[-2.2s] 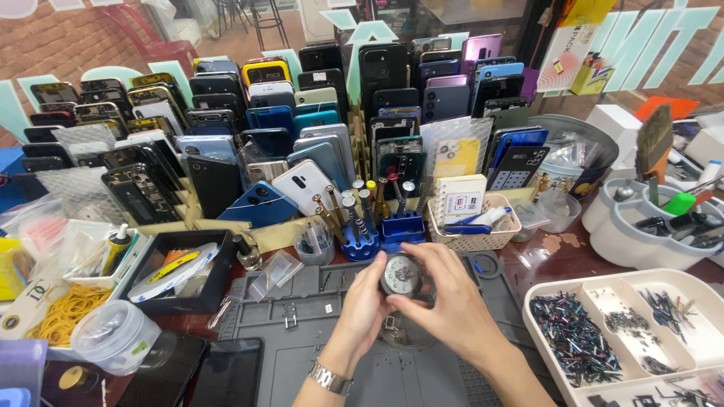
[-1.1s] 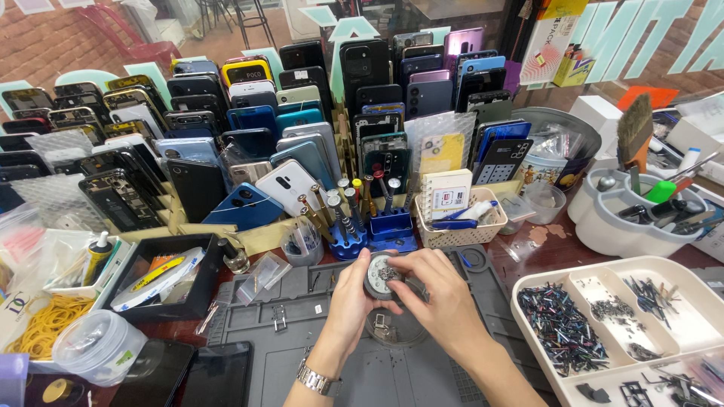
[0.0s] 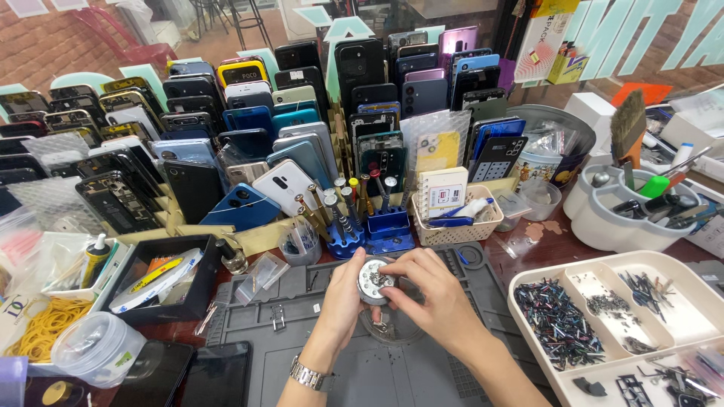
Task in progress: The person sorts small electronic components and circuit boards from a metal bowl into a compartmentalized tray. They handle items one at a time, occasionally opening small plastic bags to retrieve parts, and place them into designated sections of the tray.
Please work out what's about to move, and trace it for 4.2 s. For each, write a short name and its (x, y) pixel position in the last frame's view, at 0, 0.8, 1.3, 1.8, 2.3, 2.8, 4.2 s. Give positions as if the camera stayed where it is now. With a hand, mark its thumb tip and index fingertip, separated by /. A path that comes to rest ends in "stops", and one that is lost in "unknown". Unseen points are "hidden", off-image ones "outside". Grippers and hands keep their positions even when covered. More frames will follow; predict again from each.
round grey magnetic screw holder: (374, 279) (377, 275) (377, 274) (377, 276) (378, 280) (380, 281) (393, 286)
left hand: (360, 249)/(393, 265) (358, 249)/(392, 258) (357, 249)/(391, 255) (358, 248)/(393, 260) (361, 250)/(391, 268) (364, 250)/(393, 270) (400, 280)/(402, 269)
right hand: (388, 291)/(387, 270) (387, 286)/(391, 272) (388, 284)/(391, 268) (390, 285)/(391, 273) (391, 289)/(390, 276) (392, 287)/(394, 275) (416, 260)/(412, 260)

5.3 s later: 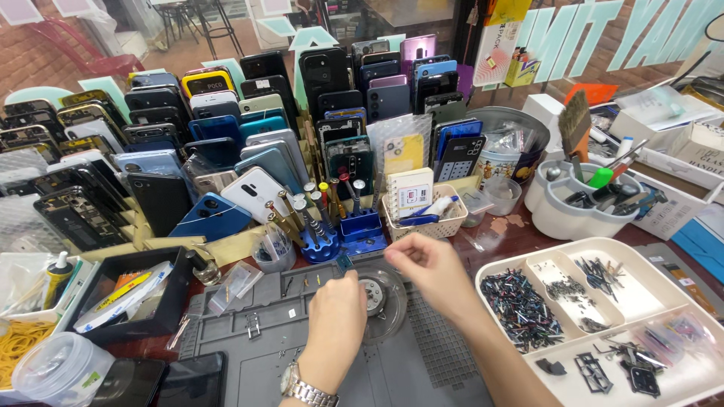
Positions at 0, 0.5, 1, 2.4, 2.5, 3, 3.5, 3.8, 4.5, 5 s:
left hand: (362, 286)/(356, 285) (514, 263)/(515, 265) (574, 269)/(573, 275) (563, 275)/(556, 273) (562, 276)/(555, 275) (558, 283)/(556, 276) (558, 293)/(551, 282) (559, 280)/(548, 276) (554, 280)/(541, 271) (523, 207)/(515, 201)
right hand: (388, 254)/(388, 254) (530, 266)/(523, 264) (588, 277)/(581, 270) (578, 283)/(576, 276) (577, 283)/(575, 276) (575, 286)/(573, 280) (570, 290)/(578, 288) (572, 287)/(580, 286) (563, 276)/(568, 273) (545, 217)/(545, 213)

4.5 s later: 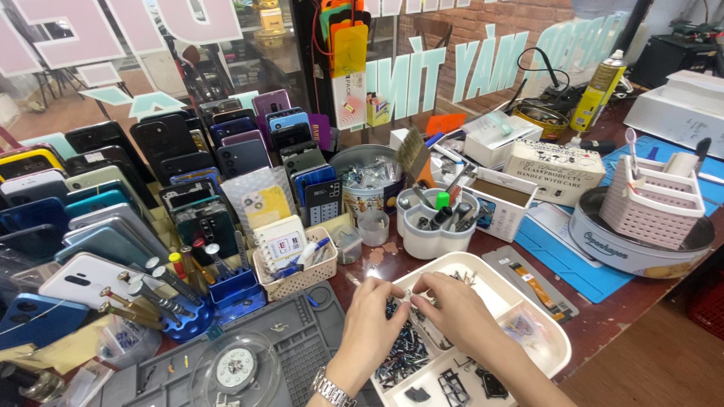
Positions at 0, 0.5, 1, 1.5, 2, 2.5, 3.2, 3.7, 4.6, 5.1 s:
round metal tin of circuit boards: (366, 173) (366, 173) (366, 173) (368, 166) (367, 164) (368, 165) (373, 158) (385, 138) (389, 145) (377, 155)
left hand: (407, 305)/(398, 298) (381, 238)/(379, 231) (382, 174)/(360, 174) (381, 192)/(384, 188) (376, 193)/(384, 186) (377, 187)/(383, 180) (392, 182)/(391, 168) (407, 167)/(407, 150) (347, 159)/(328, 146) (311, 167)/(310, 158)
right hand: (414, 299)/(421, 294) (394, 246)/(396, 241) (384, 162)/(394, 151) (398, 167)/(415, 157) (392, 172)/(404, 172) (402, 155)/(406, 161) (397, 154)/(412, 150) (408, 141)/(436, 122) (446, 146)/(448, 124) (440, 151)/(436, 125)

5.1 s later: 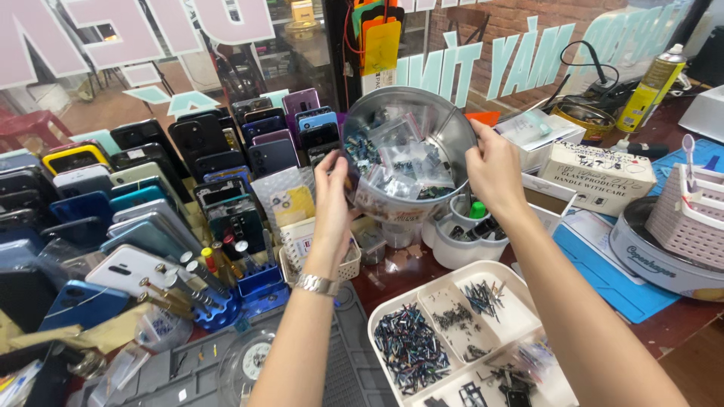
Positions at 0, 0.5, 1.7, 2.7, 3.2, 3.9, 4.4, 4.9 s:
clear round plastic dish: (246, 366) hidden outside outside stops
round metal tin of circuit boards: (407, 153) (311, 312) outside (288, 378) stops
bunch of small clear zip bags of parts: hidden hidden hidden (296, 315) (255, 301) (278, 296) (278, 293) (227, 285)
left hand: (339, 162)/(338, 152) (205, 301)/(242, 279) outside/(122, 400) (282, 336)/(279, 324) (241, 302)/(248, 293) (247, 310)/(251, 303) (269, 307)/(269, 302) (223, 296)/(223, 298)
right hand: (475, 149)/(473, 120) (385, 266)/(370, 235) (353, 332)/(336, 306) (345, 346)/(322, 339) (320, 333)/(319, 325) (304, 275)/(308, 270) (287, 284)/(285, 287) (306, 302)/(306, 293)

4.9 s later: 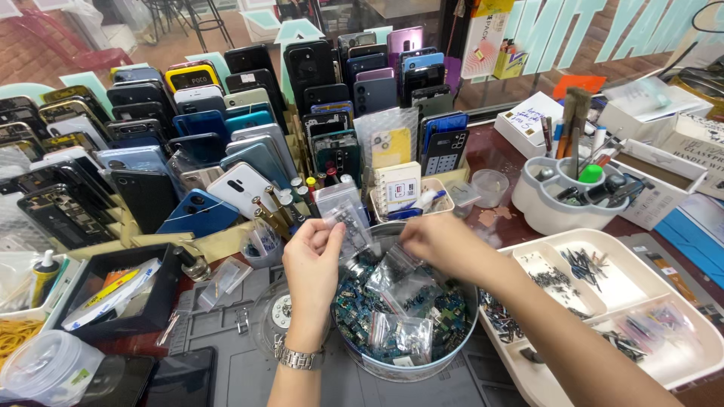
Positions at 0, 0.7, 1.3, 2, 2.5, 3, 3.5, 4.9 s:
bunch of small clear zip bags of parts: (344, 217) (348, 222) (357, 224) (340, 224) (337, 223) (359, 226) (355, 227) (331, 223)
left hand: (341, 226)/(338, 229) (348, 228)/(342, 235) (345, 227)/(352, 222) (337, 226)/(335, 224) (335, 225)/(334, 222) (343, 225)/(351, 226) (357, 233)/(354, 223) (331, 225)/(325, 216)
right hand: (407, 247)/(404, 239) (396, 255)/(390, 251) (384, 210)/(382, 213) (399, 246)/(394, 240) (403, 236)/(395, 221) (383, 219)/(378, 207) (415, 191)/(411, 187) (395, 243)/(394, 238)

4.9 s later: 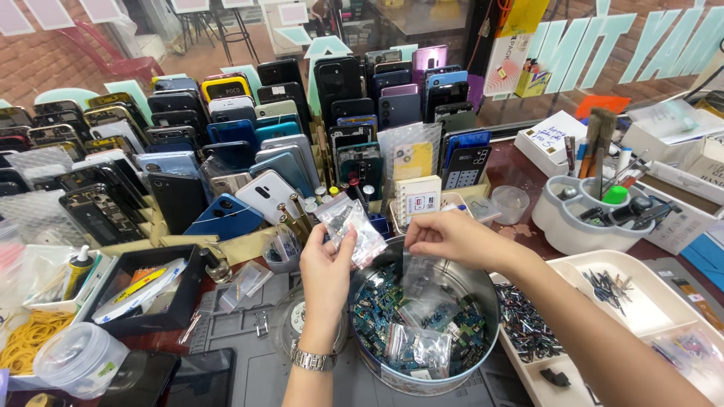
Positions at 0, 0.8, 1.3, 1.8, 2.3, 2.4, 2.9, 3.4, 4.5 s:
bunch of small clear zip bags of parts: (352, 230) (370, 238) (387, 254) (370, 230) (369, 236) (369, 236) (382, 233) (371, 236) (369, 237)
left hand: (352, 232)/(346, 223) (365, 239)/(368, 229) (377, 242)/(391, 238) (372, 242)/(372, 223) (369, 242)/(371, 229) (368, 244)/(370, 228) (380, 248)/(382, 228) (371, 243)/(365, 251) (370, 244)/(367, 246)
right hand: (414, 253)/(413, 248) (387, 220)/(384, 219) (382, 227)/(382, 215) (435, 318)/(413, 296) (440, 332)/(431, 305) (439, 325)/(433, 303) (393, 238)/(398, 239) (409, 250)/(418, 256) (425, 350)/(419, 335)

